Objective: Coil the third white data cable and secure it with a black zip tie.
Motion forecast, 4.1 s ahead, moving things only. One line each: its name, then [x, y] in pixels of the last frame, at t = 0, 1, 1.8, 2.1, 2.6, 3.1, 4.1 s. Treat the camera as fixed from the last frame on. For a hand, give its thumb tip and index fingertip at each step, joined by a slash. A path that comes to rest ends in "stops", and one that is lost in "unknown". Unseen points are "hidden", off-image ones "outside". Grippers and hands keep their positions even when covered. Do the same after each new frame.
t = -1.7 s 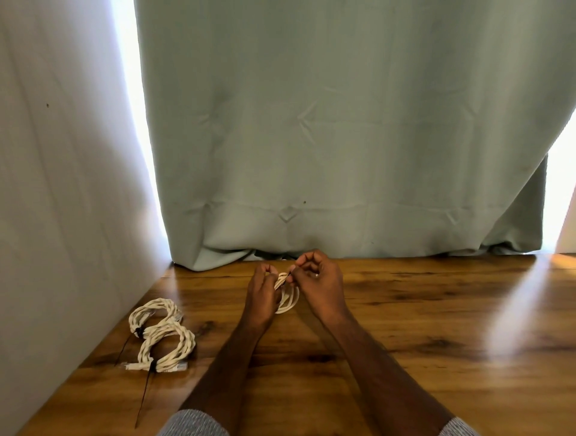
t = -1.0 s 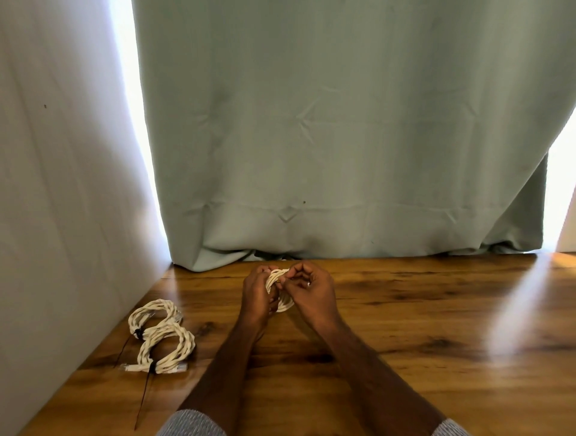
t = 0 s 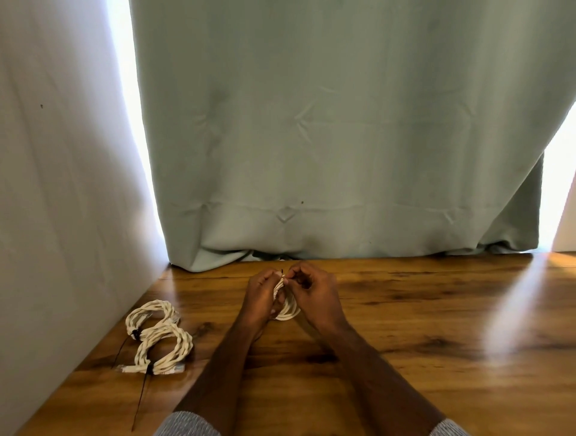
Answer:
smooth white coiled cable: [285, 299] [290, 306] [293, 308] [292, 306] [296, 308] [296, 311] [295, 314]
black zip tie: [283, 275] [292, 280] [296, 282] [297, 281] [300, 281] [301, 283] [301, 286]
left hand: [279, 274]/[286, 284] [284, 276]/[284, 281] [294, 284]/[296, 283] [297, 286]/[297, 283] [299, 286]/[301, 287] [301, 288]/[302, 289] [300, 289]/[302, 292]
right hand: [289, 281]/[286, 276] [289, 280]/[285, 276] [298, 279]/[294, 277] [299, 278]/[296, 274] [303, 276]/[304, 271] [303, 283]/[303, 277] [303, 284]/[300, 281]

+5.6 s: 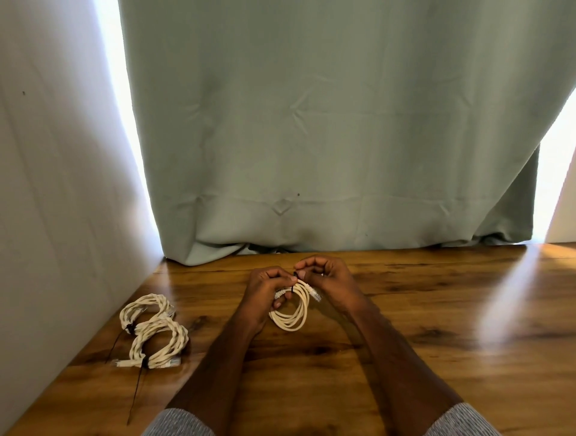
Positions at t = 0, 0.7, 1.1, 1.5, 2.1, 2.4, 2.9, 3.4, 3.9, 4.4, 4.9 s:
smooth white coiled cable: [290, 306] [297, 298] [303, 297] [304, 297] [301, 298] [297, 299] [304, 294] [306, 297] [304, 296] [304, 295] [302, 288]
black zip tie: [293, 283] [302, 276] [304, 275] [305, 278] [301, 280] [297, 279] [305, 270] [307, 272] [304, 270] [307, 270] hidden
left hand: [294, 281]/[297, 284] [301, 273]/[300, 262] [300, 268]/[307, 267] [300, 271]/[303, 270] [297, 274]/[298, 276] [297, 270]/[296, 273] [299, 269]/[300, 273] [306, 271]/[308, 268] [299, 271]/[305, 266] [304, 274]/[305, 268] [308, 281]/[311, 274]
right hand: [298, 274]/[294, 267] [302, 261]/[300, 264] [308, 257]/[304, 259] [303, 257]/[299, 262] [300, 257]/[296, 257] [294, 270]/[291, 262] [306, 257]/[303, 261] [306, 260]/[304, 261] [304, 256]/[300, 260] [306, 254]/[304, 265] [305, 263]/[302, 273]

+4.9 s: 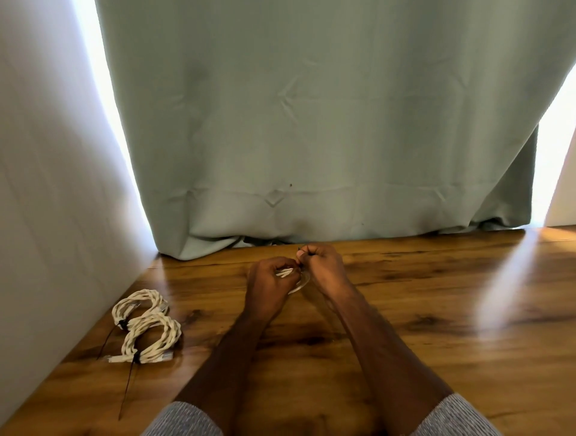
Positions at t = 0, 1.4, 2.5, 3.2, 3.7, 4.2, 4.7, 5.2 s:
smooth white coiled cable: [294, 280] [301, 292] [302, 299] [298, 297] [299, 298] stops
black zip tie: hidden [303, 264] [302, 276] [295, 275] [298, 273] [298, 273] [300, 275] [302, 276]
left hand: [300, 272]/[303, 265] [303, 274]/[302, 262] [302, 281]/[300, 275] [299, 278]/[295, 275] [298, 279]/[296, 275] stops
right hand: [298, 254]/[294, 265] [302, 249]/[298, 250] [305, 274]/[302, 273] [296, 278]/[295, 272] [303, 272]/[302, 272] [300, 272]/[299, 272] [304, 276]/[297, 273] [308, 276]/[302, 275]

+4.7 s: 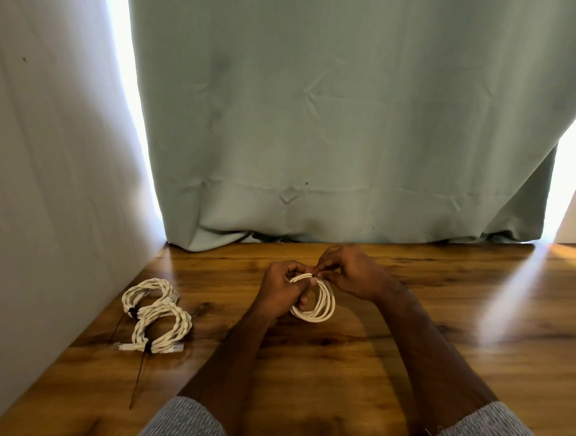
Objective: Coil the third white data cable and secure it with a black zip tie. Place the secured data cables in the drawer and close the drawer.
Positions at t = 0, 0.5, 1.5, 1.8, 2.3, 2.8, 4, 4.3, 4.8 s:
smooth white coiled cable: [312, 298] [314, 300] [311, 292] [310, 289] [309, 290] [261, 312] [264, 332] [277, 336] [449, 370]
twisted white coiled cable: [162, 327] [162, 327] [162, 327] [162, 327] [162, 327] [162, 327] [215, 324] [230, 325] [351, 332]
black zip tie: [314, 274] [316, 276] [308, 270] [307, 269] [304, 271] [264, 287] [279, 306] [290, 307] [439, 332]
left hand: [313, 279]/[312, 275] [315, 281]/[313, 276] [307, 276]/[307, 270] [302, 270]/[303, 267] [295, 268]/[297, 270] [235, 263]/[235, 265] [197, 309]/[179, 331] [217, 312]/[203, 330] [341, 317]/[324, 333]
right hand: [318, 275]/[311, 272] [322, 275]/[316, 274] [307, 278]/[311, 277] [309, 274]/[310, 276] [307, 278]/[308, 276] [267, 297]/[267, 286] [279, 310]/[282, 304] [291, 313]/[294, 312] [440, 341]/[446, 339]

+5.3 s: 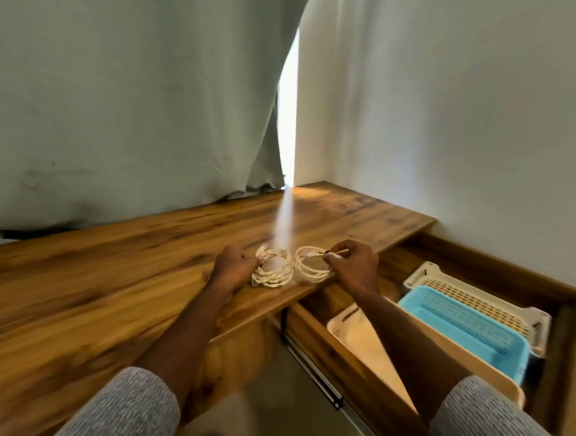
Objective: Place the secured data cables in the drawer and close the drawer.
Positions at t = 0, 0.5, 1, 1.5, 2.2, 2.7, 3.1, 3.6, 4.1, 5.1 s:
smooth white coiled cable: [314, 263] [432, 292] [447, 325] [448, 331] [453, 332] stops
twisted white coiled cable: [273, 268] [410, 340] [409, 394] stops
twisted white coiled cable: outside outside outside outside outside outside outside outside [40, 290] [459, 277]
black zip tie: [327, 252] [449, 286] hidden hidden hidden hidden hidden hidden hidden [455, 328]
left hand: [263, 258]/[253, 270] [405, 319]/[389, 321] [410, 373]/[400, 369] [399, 318]/[393, 323] [210, 264]/[207, 274] outside outside outside outside [395, 261]/[387, 270]
right hand: [324, 254]/[330, 251] [448, 288]/[454, 289] [462, 319]/[472, 320] [456, 325]/[467, 321] [240, 269]/[239, 271] outside outside outside [51, 277]/[58, 278] [469, 272]/[474, 275]

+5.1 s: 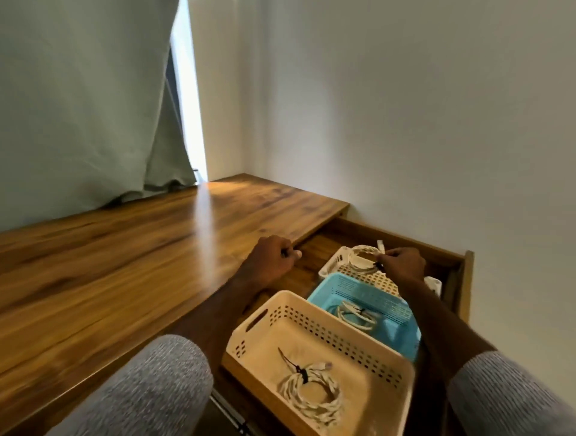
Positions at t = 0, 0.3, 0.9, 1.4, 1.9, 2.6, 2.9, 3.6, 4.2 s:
twisted white coiled cable: [365, 260] [386, 276] [392, 286] [392, 286] [392, 286] [392, 286] [392, 286] hidden hidden
wooden drawer: [347, 328] [347, 328] [347, 328] [347, 328] [357, 337] [317, 299] [299, 285] [287, 272] [288, 273]
left hand: [300, 254]/[292, 265] [337, 266]/[330, 277] [360, 282]/[351, 294] [421, 342]/[405, 355] outside/[484, 421] [327, 416]/[343, 370] [256, 410]/[276, 361] [190, 389]/[199, 341] [191, 385]/[198, 340]
right hand: [373, 254]/[378, 256] [392, 276]/[404, 281] [403, 270]/[400, 271] [433, 292]/[429, 293] [472, 383]/[474, 363] [347, 352]/[360, 319] [285, 354]/[295, 317] [218, 351]/[223, 310] [221, 346]/[223, 315]

